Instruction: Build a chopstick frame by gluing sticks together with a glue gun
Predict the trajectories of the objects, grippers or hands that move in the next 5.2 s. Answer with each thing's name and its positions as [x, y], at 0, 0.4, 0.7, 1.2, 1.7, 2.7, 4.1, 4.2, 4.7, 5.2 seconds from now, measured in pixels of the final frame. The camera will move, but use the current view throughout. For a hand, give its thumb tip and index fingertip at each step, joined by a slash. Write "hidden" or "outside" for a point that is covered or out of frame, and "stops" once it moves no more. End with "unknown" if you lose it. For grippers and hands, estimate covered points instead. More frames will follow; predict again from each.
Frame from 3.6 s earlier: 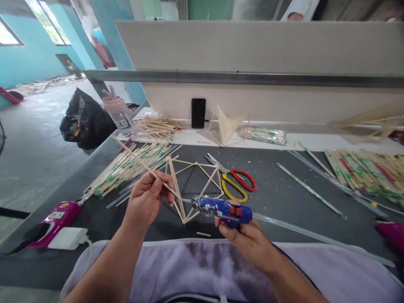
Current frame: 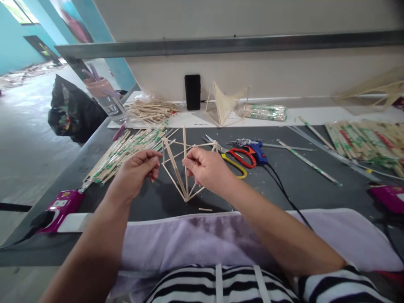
single wooden chopstick: [186, 162] [183, 162] [184, 163] [185, 165] [181, 164] [176, 163] stops
glued chopstick frame: [189, 166] [189, 166] [189, 166] [189, 166] [193, 161] [201, 156] [206, 155] [206, 155] [204, 157] [200, 160]
left hand: [161, 160]/[161, 157] [170, 167]/[171, 165] [170, 168]/[171, 165] [171, 169]/[172, 166] [164, 160]/[163, 154] [165, 145]/[165, 138] [167, 144]/[167, 134] [167, 144]/[167, 134] [168, 144]/[168, 136] [172, 178]/[170, 177]
right hand: [183, 160]/[188, 166] [183, 165]/[184, 169] [184, 165]/[185, 169] [184, 166]/[185, 168] [183, 165]/[183, 169] [186, 173]/[179, 171] [184, 174]/[176, 170] [184, 173]/[176, 170] [182, 172]/[176, 171] [180, 171]/[176, 170]

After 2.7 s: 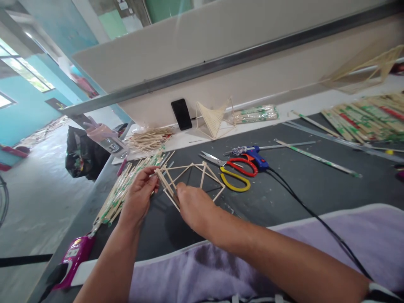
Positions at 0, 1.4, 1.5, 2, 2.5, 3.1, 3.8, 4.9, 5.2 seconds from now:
left hand: [159, 176]/[160, 168] [161, 175]/[161, 165] [161, 175]/[160, 165] [162, 175]/[161, 166] [173, 207]/[171, 206] [187, 220]/[186, 221] [193, 213]/[192, 218] stops
right hand: [186, 199]/[178, 198] [183, 201]/[175, 198] [183, 200]/[175, 197] [182, 199]/[176, 198] [180, 199]/[176, 197] [181, 198]/[177, 198] [202, 218]/[199, 216] [196, 220]/[198, 218] [196, 220]/[198, 218]

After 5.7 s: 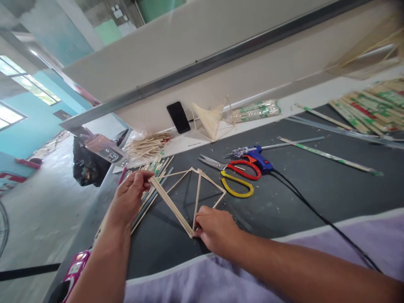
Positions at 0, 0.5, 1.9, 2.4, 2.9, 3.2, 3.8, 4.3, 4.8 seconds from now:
left hand: [141, 174]/[150, 174] [149, 176]/[155, 175] [159, 182]/[156, 176] [158, 183]/[155, 177] [156, 184]/[155, 176] [156, 183]/[154, 172] [157, 182]/[155, 175] [149, 187]/[145, 182] [168, 206]/[175, 203]

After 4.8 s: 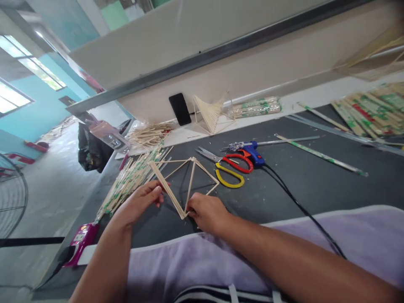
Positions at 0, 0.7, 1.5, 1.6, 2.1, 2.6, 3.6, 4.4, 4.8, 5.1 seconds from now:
single wooden chopstick: [169, 189] [169, 189] [169, 189] [169, 190] [166, 193] [159, 194] [159, 194] [165, 187] [166, 187] [171, 185]
left hand: [164, 189]/[170, 188] [167, 196]/[174, 184] [176, 204]/[179, 197] [178, 206]/[180, 200] [181, 213]/[183, 210] [163, 202]/[167, 198] [153, 175]/[154, 169] [170, 219]/[171, 216] [175, 219]/[174, 219] [181, 219]/[182, 217]
right hand: [192, 214]/[190, 213] [193, 211]/[189, 213] [195, 210]/[191, 212] [195, 211]/[192, 213] [187, 220]/[191, 217] [186, 219]/[190, 213] [193, 219]/[178, 204] [189, 215]/[187, 214] [188, 216]/[190, 217] [190, 210]/[192, 211]

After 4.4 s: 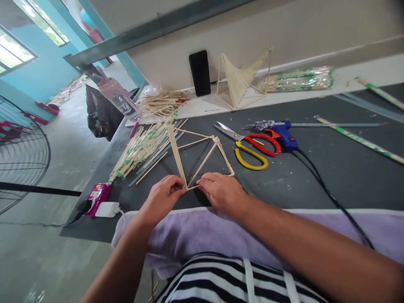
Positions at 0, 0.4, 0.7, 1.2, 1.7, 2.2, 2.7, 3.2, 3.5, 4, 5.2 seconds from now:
single wooden chopstick: [179, 157] [179, 157] [185, 156] [187, 158] [188, 157] [187, 157] stops
red and yellow scissors: [249, 144] [249, 144] [249, 144] [249, 144] [249, 144] [249, 144] [249, 144] [249, 144] [249, 144] [246, 144] [259, 150]
left hand: [182, 189]/[182, 186] [186, 190]/[184, 189] [193, 191]/[193, 189] [188, 191]/[193, 192] [189, 190]/[194, 192] [190, 190]/[193, 191] [189, 189]/[191, 192] [190, 187]/[192, 186] [186, 177]/[187, 178] [185, 174]/[185, 180] [192, 179]/[193, 180]
right hand: [202, 188]/[198, 187] [200, 189]/[201, 190] [202, 184]/[204, 184] [204, 196]/[199, 190] [202, 194]/[201, 192] [199, 195]/[195, 190] [198, 197]/[194, 189] [206, 181]/[195, 171] [279, 145]/[268, 142] [273, 147]/[268, 148] [273, 157]/[270, 152]

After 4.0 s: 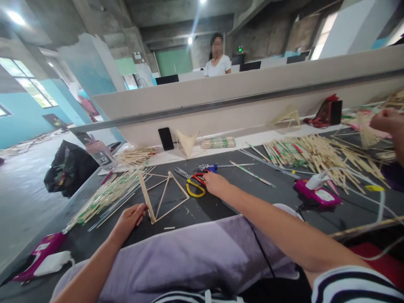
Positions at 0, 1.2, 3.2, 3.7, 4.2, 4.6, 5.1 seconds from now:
single wooden chopstick: hidden hidden hidden [121, 168] [148, 191] [151, 195] [158, 194]
red and yellow scissors: [194, 181] [202, 184] stops
left hand: [146, 205]/[147, 214] [152, 210]/[154, 213] [147, 178]/[146, 175] [129, 172]/[131, 173] [156, 203]/[158, 202] [159, 208]/[162, 204] [159, 206]/[161, 201]

